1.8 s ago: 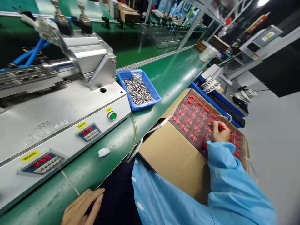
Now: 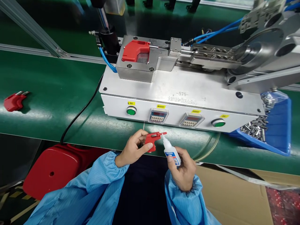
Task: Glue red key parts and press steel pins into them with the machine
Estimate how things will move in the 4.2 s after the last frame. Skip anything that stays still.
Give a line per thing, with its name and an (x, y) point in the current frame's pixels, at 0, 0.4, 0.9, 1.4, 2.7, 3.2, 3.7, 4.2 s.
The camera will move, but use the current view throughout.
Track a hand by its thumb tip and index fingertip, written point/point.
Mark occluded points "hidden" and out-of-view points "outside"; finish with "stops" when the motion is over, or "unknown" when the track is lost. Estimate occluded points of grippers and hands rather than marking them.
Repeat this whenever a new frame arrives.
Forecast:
red plastic key part: (152, 140) (152, 140) (151, 140) (151, 140) (156, 138) (157, 134) (155, 138) (152, 143)
small white glue bottle: (171, 152) (173, 152) (170, 152) (170, 153) (174, 147) (177, 147) (179, 147) (181, 147)
left hand: (154, 143)/(149, 140) (153, 143)/(149, 140) (153, 143)/(148, 140) (153, 143)/(148, 140) (156, 143)/(152, 137) (156, 142)/(153, 133) (156, 142)/(152, 138) (152, 146)/(149, 141)

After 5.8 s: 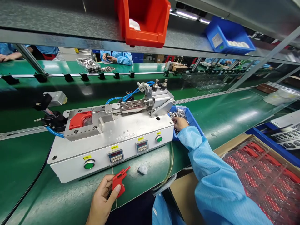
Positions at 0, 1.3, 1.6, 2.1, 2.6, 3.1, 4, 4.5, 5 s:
red plastic key part: (119, 181) (124, 171) (120, 171) (121, 172) (122, 172) (122, 172) (123, 171) (123, 171) (105, 169)
red plastic key part: (80, 119) (80, 119) (80, 119) (80, 119) (80, 119) (80, 119) (79, 111) (71, 97) (94, 111)
steel pin: hidden (162, 101) (94, 105) (95, 104) (95, 103) (94, 104) hidden hidden hidden
right hand: (168, 121)/(171, 121) (160, 102)/(157, 98) (96, 102)/(95, 106) (96, 101)/(95, 103) (100, 101)/(98, 104) (101, 101)/(99, 106) (86, 106)/(84, 108) (77, 94)/(77, 97) unknown

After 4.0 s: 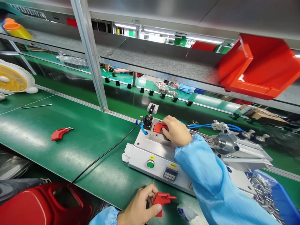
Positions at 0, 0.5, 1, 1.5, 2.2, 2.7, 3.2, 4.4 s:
red plastic key part: (162, 201) (162, 201) (155, 186) (146, 170) (163, 126) (165, 123) (158, 130) (158, 130)
red plastic key part: (159, 128) (164, 118) (173, 135) (184, 154) (183, 155) (182, 154) (182, 154) (185, 156)
right hand: (164, 126)/(161, 126) (167, 117)/(165, 118) unknown

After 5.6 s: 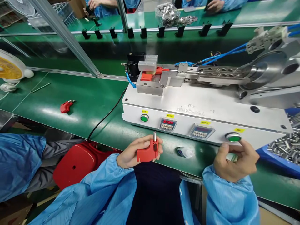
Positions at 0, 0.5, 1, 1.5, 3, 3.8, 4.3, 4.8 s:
red plastic key part: (149, 152) (147, 148) (146, 147) (144, 142) (137, 145) (143, 143) (143, 141) (145, 140)
left hand: (149, 141)/(160, 142) (150, 136)/(158, 138) (147, 135)/(156, 137) (155, 143)/(152, 137) (137, 143)/(139, 144) (148, 137)/(151, 134) (150, 139)/(149, 134) (152, 142)/(147, 135)

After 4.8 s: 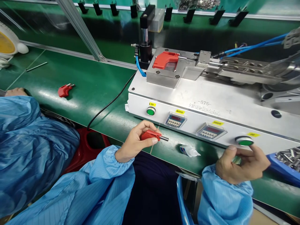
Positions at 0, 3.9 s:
red plastic key part: (151, 136) (68, 91)
left hand: (159, 139)/(153, 130) (79, 84)/(77, 83)
right hand: (227, 145)/(249, 140) (233, 141)/(251, 139)

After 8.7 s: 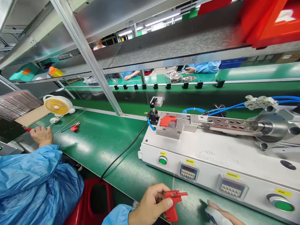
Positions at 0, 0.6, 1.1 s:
red plastic key part: (172, 203) (175, 211) (176, 214)
left hand: (174, 200)/(172, 199) (175, 211)/(171, 208) (175, 211)/(169, 212)

